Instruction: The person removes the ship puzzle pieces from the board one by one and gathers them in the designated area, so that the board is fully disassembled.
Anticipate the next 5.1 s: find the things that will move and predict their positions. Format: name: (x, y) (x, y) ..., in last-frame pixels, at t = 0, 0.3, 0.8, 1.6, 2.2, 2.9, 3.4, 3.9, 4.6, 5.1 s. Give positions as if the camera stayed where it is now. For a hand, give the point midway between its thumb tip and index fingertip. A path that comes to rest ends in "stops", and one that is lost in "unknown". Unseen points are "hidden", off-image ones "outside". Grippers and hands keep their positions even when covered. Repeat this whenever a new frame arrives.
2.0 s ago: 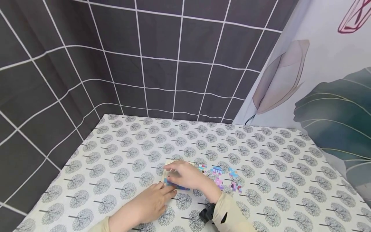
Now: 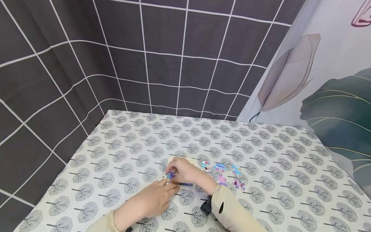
blue and purple corner puzzle piece with an orange spot: (171, 175) (171, 175) (171, 174) (175, 170) (184, 171) (200, 174) (207, 180) (207, 189) (206, 196) (206, 197)
right hand: (170, 180) (171, 180) (170, 180) (173, 174) (183, 174) (198, 176) (204, 183) (204, 193) (203, 201) (203, 203)

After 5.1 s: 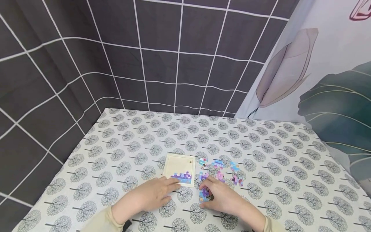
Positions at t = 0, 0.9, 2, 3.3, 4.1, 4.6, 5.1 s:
left hand: (179, 194) (182, 197) (182, 196) (185, 197) stops
right hand: (201, 200) (203, 199) (196, 172) (176, 175) (179, 179) stops

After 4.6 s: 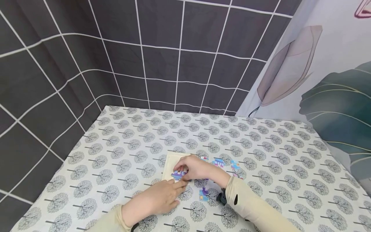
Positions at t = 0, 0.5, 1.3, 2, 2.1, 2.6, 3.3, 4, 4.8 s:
blue and purple edge puzzle piece: (179, 175) (179, 173) (185, 172) (206, 179) (207, 179) (214, 187) (226, 194) (226, 197) (223, 197)
right hand: (180, 178) (180, 175) (186, 174) (207, 180) (208, 181) (216, 188) (225, 197) (226, 200) (224, 190)

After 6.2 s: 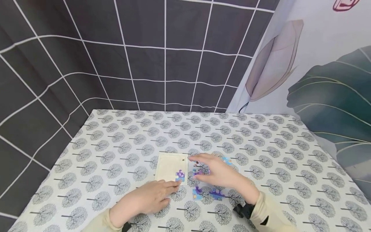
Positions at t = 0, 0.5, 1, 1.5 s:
left hand: (178, 196) (177, 196) (177, 196) (172, 185)
right hand: (193, 169) (179, 171) (180, 178) (181, 179)

